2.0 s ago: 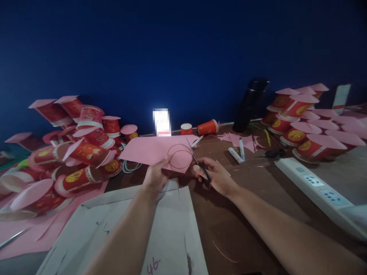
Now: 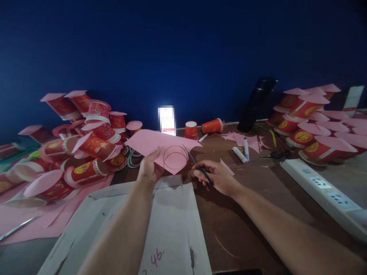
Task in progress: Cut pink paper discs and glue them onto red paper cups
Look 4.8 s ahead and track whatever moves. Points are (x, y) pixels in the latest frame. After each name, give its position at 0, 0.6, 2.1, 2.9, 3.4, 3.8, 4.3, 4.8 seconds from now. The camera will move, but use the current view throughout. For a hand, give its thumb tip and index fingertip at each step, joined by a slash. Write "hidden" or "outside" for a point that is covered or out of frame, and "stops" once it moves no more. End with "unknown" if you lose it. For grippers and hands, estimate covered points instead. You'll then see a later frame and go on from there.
pink paper sheet: (162, 147) (161, 148) (164, 150) (164, 150) (179, 138) (177, 140) stops
left hand: (160, 148)/(162, 145) (160, 148)/(162, 146) (163, 152)/(163, 150) (161, 152)/(161, 149) (170, 146)/(175, 146) (180, 153)/(177, 154) stops

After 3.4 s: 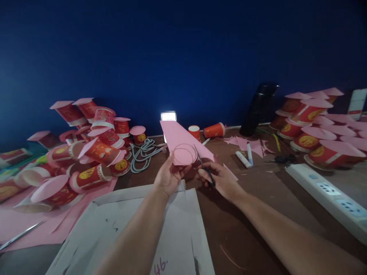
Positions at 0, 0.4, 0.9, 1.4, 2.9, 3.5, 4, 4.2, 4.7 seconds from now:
pink paper sheet: (182, 143) (179, 146) (180, 146) (179, 146) (181, 147) (188, 137) (196, 139) stops
left hand: (173, 151)/(178, 151) (183, 158)/(180, 159) (182, 158)/(179, 158) (182, 158)/(179, 158) (181, 158)/(179, 159) (185, 159)/(182, 164) (186, 161)/(183, 167) stops

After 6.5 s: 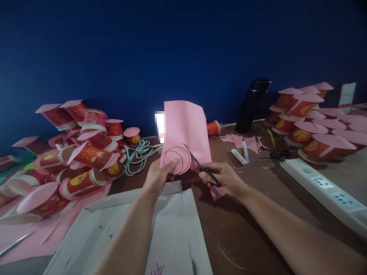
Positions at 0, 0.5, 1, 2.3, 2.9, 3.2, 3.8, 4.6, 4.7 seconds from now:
pink paper sheet: (186, 137) (186, 137) (190, 141) (197, 142) (199, 141) (201, 140) (198, 141) (201, 142) (201, 142)

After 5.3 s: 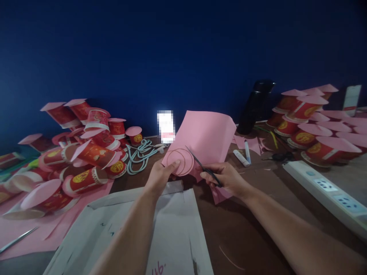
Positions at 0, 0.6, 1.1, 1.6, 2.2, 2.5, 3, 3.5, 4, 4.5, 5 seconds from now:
pink paper sheet: (204, 143) (209, 140) (195, 151) (203, 151) (205, 151) (206, 152) (207, 154) (204, 159) (205, 162) (204, 164) (204, 181)
left hand: (180, 160)/(178, 164) (178, 155)/(178, 156) (185, 158)/(184, 160) (186, 161)/(185, 154) (185, 161)/(185, 155) (184, 161)/(184, 157) (183, 160)/(183, 156) (182, 161)/(182, 157) (180, 160)/(179, 157) (177, 157)/(177, 158) (182, 160)/(181, 159)

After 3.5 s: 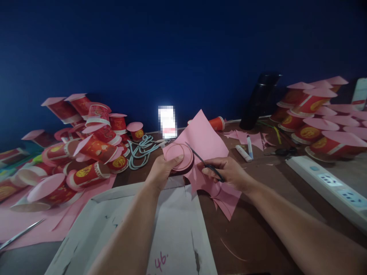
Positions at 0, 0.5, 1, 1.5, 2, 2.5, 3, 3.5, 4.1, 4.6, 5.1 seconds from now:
pink paper sheet: (206, 154) (207, 157) (206, 159) (206, 175) (209, 174) (210, 174) (210, 178) (210, 180) (209, 185) stops
left hand: (184, 155)/(184, 152) (182, 155)/(181, 152) (179, 152)/(179, 153) (184, 155)/(183, 154) (188, 157)/(187, 159) (187, 156)/(186, 160) (185, 155)/(186, 156) (182, 155)/(183, 155) (184, 156)/(184, 156) (184, 157)/(185, 157) (182, 155)/(183, 152)

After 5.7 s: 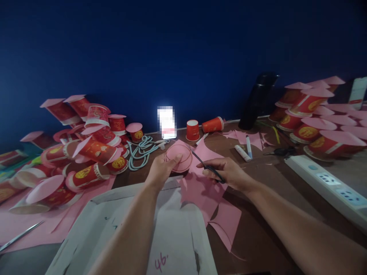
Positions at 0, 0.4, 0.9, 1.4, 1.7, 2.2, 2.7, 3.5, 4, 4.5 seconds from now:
pink paper sheet: (208, 186) (210, 188) (209, 188) (210, 189) (210, 189) (210, 189) (210, 190) (221, 195) stops

